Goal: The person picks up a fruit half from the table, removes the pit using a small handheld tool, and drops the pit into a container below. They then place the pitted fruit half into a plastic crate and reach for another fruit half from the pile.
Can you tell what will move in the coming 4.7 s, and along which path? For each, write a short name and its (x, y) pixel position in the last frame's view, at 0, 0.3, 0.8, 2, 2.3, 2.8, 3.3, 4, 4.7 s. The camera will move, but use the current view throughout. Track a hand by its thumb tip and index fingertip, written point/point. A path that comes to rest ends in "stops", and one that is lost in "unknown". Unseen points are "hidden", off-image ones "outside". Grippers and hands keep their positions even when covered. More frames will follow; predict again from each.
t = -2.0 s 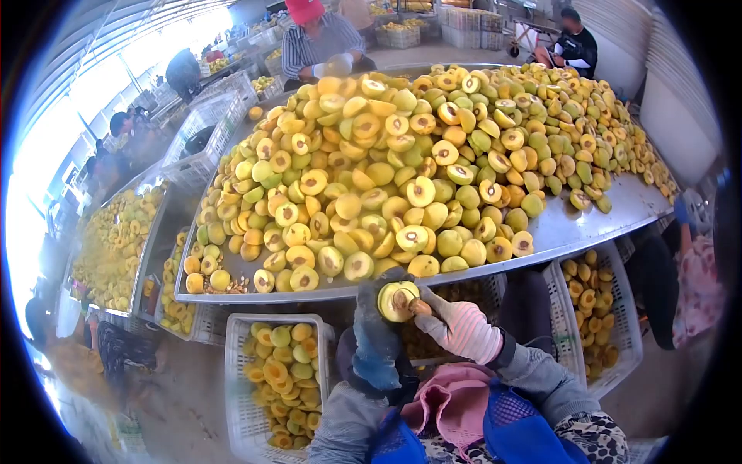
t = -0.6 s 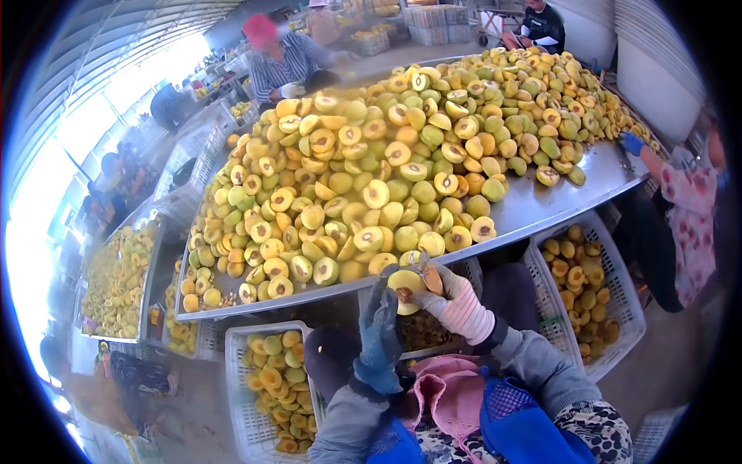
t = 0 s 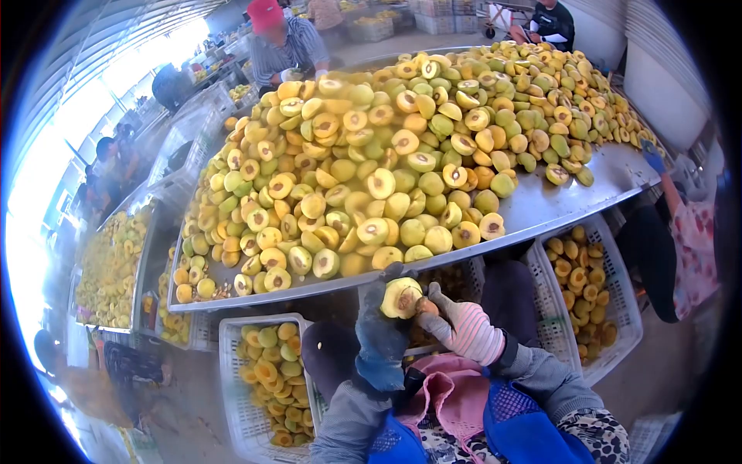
small pitting tool with wooden handle: (424, 306) (423, 305) (423, 321) (431, 312) (420, 311) (385, 291) (398, 295) (402, 310) (434, 316)
pale yellow peach half: (277, 280) (277, 280) (277, 280) (277, 280) (267, 273) (329, 274) (374, 289) (385, 294) hidden
left hand: (409, 295)/(396, 271) (414, 295)/(392, 273) (376, 277)/(406, 273) (259, 315)/(234, 310) (291, 274)/(271, 263) (341, 268)/(324, 251) (386, 282)/(368, 264) (377, 282)/(390, 268) (284, 320)/(269, 311)
right hand: (424, 322)/(433, 287) (422, 320)/(427, 298) (420, 331)/(416, 331) (430, 322)/(439, 307) (419, 323)/(425, 306) (391, 307)/(390, 280) (399, 304)/(401, 289) (397, 319)/(397, 327) (429, 327)/(438, 316)

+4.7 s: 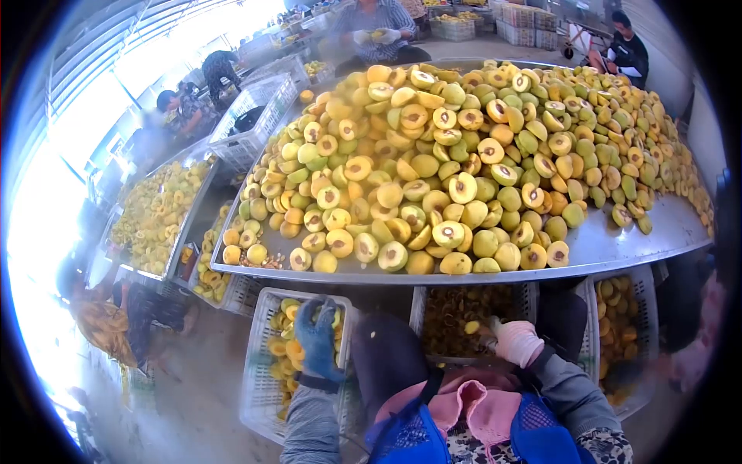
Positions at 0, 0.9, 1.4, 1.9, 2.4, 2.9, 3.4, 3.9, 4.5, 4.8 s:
small pitting tool with wooden handle: (486, 331) (454, 303) (478, 311) (480, 319) (481, 325) (490, 322) (486, 329) (474, 348) (481, 325) (471, 298)
golden yellow peach half: (325, 262) (415, 278) (462, 305) (471, 309) (479, 312) (482, 311) (490, 312) (492, 334) hidden hidden
left hand: (341, 305)/(327, 294) (430, 286)/(412, 257) (454, 308)/(456, 284) (464, 298)/(468, 281) (465, 293)/(477, 284) (461, 289)/(476, 279) (475, 295)/(488, 285) (470, 308)/(494, 307) (346, 251)/(323, 235) (342, 250)/(336, 241)
right hand: (479, 340)/(489, 331) (457, 320)/(456, 293) (480, 320)/(479, 307) (482, 331)/(479, 321) (481, 337)/(478, 327) (490, 334)/(489, 329) (488, 338)/(473, 348) (481, 354)/(461, 361) (479, 333)/(485, 323) (465, 318)/(466, 294)

